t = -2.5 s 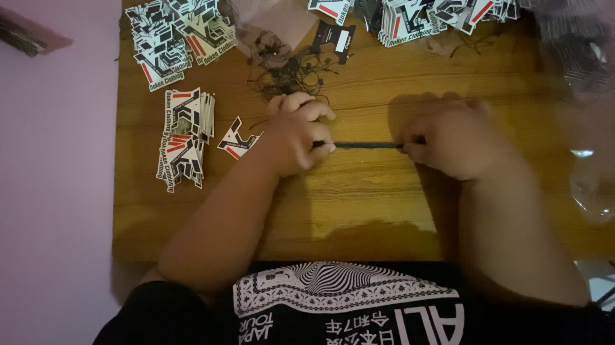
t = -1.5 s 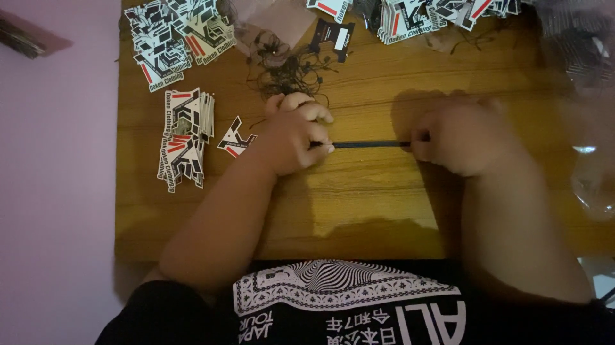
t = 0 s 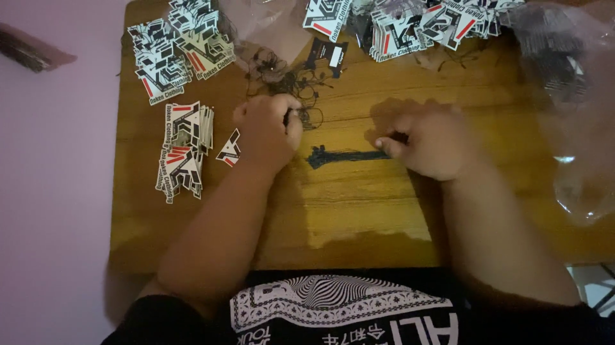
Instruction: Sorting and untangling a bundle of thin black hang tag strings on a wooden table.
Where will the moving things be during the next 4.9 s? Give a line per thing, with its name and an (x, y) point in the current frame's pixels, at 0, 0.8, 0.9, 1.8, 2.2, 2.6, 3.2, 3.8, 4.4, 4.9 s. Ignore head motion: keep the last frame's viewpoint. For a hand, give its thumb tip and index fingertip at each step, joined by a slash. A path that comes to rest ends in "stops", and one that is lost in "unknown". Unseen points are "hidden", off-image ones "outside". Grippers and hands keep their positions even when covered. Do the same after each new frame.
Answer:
left hand: (292, 115)/(296, 105) (300, 113)/(300, 100) (302, 110)/(301, 99) (334, 163)/(336, 159) (315, 140)/(316, 137) (284, 117)/(276, 108) (310, 154)/(314, 144) (310, 145)/(314, 124) (305, 127)/(310, 123) (336, 145)/(333, 141)
right hand: (382, 146)/(396, 139) (372, 156)/(382, 150) (373, 156)/(382, 150) (354, 161)/(346, 129) (369, 144)/(369, 131) (374, 139)/(373, 128) (405, 147)/(409, 146) (388, 164)/(389, 151) (371, 155)/(370, 141) (345, 163)/(347, 135)

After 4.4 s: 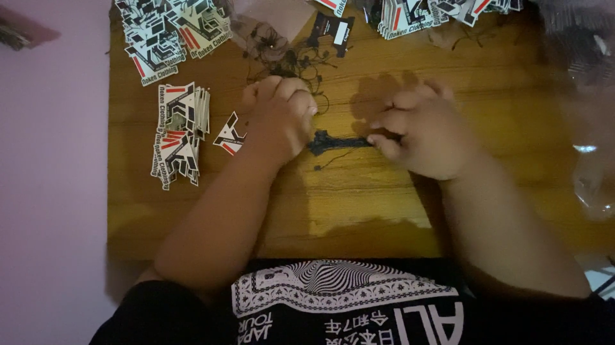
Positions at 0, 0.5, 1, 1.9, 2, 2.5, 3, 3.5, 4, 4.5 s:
straight bundle of black tag strings: (357, 142) (357, 142) (363, 142) (377, 142) (374, 144) (370, 141) (377, 139) stops
left hand: (306, 112)/(311, 108) (338, 133)/(335, 128) (343, 135)/(341, 139) (328, 151)/(327, 147) (327, 153)/(328, 142) (302, 120)/(305, 98) (308, 107)/(309, 102) (344, 136)/(345, 129) (305, 102)/(309, 91) (311, 119)/(313, 104)
right hand: (375, 143)/(375, 128) (347, 152)/(350, 122) (358, 146)/(350, 141) (426, 131)/(431, 125) (422, 141)/(427, 127) (393, 140)/(398, 131) (391, 109)/(397, 104) (353, 139)/(353, 125) (374, 120)/(378, 118) (400, 91)/(405, 87)

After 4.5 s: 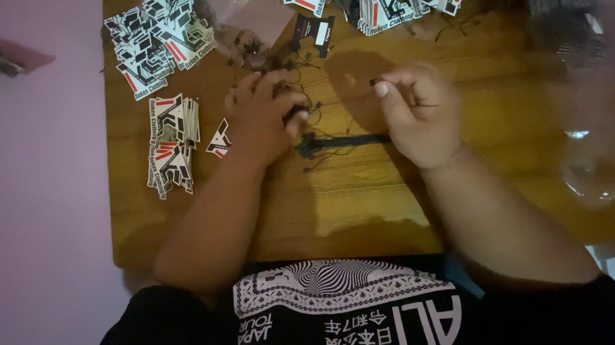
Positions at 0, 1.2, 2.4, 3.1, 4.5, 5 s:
left hand: (299, 121)/(300, 106) (272, 107)/(273, 84) (319, 167)/(319, 114) (316, 153)/(310, 145) (277, 108)/(278, 103) (320, 138)/(325, 131)
right hand: (382, 88)/(386, 83) (368, 152)/(366, 148) (387, 144)/(394, 121) (402, 145)/(402, 136) (384, 138)/(405, 129) (338, 145)/(330, 116)

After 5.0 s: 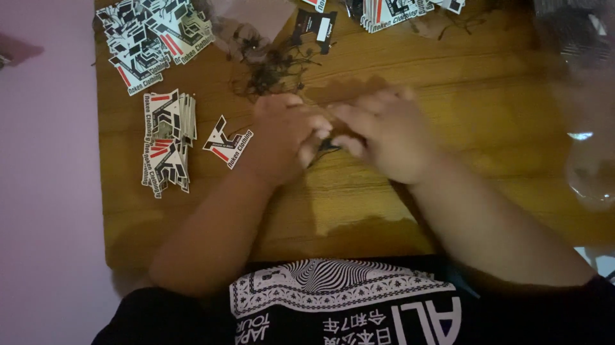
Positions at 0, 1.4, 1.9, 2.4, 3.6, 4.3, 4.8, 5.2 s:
single black tag string: hidden hidden hidden hidden hidden hidden (346, 102) (331, 97)
left hand: (320, 137)/(325, 129) (333, 148)/(334, 132) (302, 139)/(303, 139) (291, 109)/(291, 89) (233, 71)/(237, 63) (298, 116)/(302, 112) (270, 84)/(270, 80) (311, 114)/(311, 111)
right hand: (339, 144)/(331, 114) (343, 144)/(348, 142) (389, 122)/(400, 118) (382, 142)/(394, 122) (361, 138)/(364, 116) (357, 111)/(360, 107) (386, 78)/(389, 81) (347, 124)/(348, 98)

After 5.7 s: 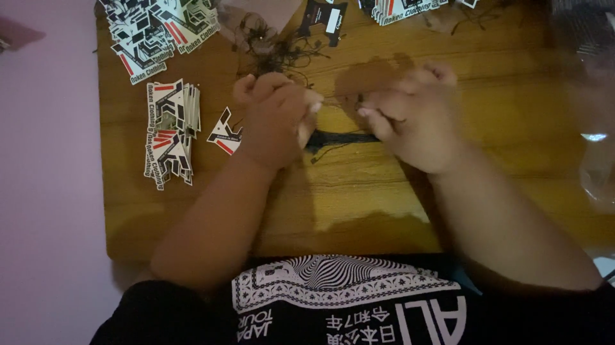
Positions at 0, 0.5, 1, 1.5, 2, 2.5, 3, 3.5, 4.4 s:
straight bundle of black tag strings: (352, 138) (352, 138) (340, 143) (342, 146) (325, 144) stops
left hand: (313, 107)/(317, 104) (259, 66)/(239, 38) (331, 130)/(325, 125) (310, 137)/(304, 135) (299, 101)/(299, 81) (309, 100)/(307, 95) (321, 114)/(320, 113) (294, 87)/(293, 75) (310, 126)/(306, 125)
right hand: (366, 114)/(369, 111) (397, 80)/(402, 84) (358, 131)/(357, 125) (397, 127)/(400, 121) (381, 139)/(386, 126) (354, 141)/(353, 115) (356, 127)/(357, 118) (461, 80)/(457, 92) (395, 118)/(403, 112)

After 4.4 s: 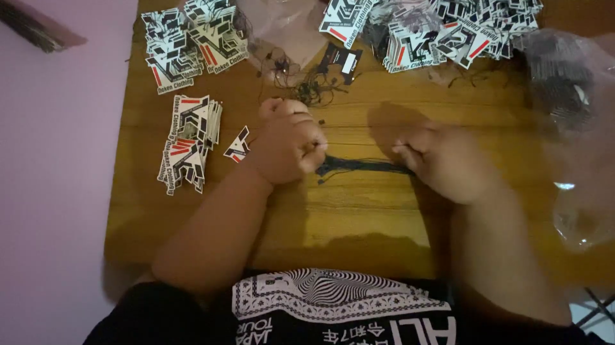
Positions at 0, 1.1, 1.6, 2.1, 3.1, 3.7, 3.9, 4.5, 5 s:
straight bundle of black tag strings: (365, 166) (351, 165) (369, 167) (369, 167) (369, 167) (369, 167) (369, 167) (352, 164) (348, 158)
left hand: (322, 149)/(319, 149) (319, 133)/(321, 119) (318, 125)/(319, 122) (315, 125)/(325, 117) (337, 158)/(343, 154) (309, 145)/(312, 138) (312, 154)/(316, 149) (333, 173)/(331, 163) (336, 158)/(336, 152)
right hand: (398, 149)/(405, 146) (366, 175)/(359, 161) (396, 301)/(381, 308) (371, 341)/(356, 344) (351, 150)/(353, 139) (391, 126)/(402, 121) (406, 146)/(412, 140) (364, 181)/(356, 141) (348, 175)/(348, 161)

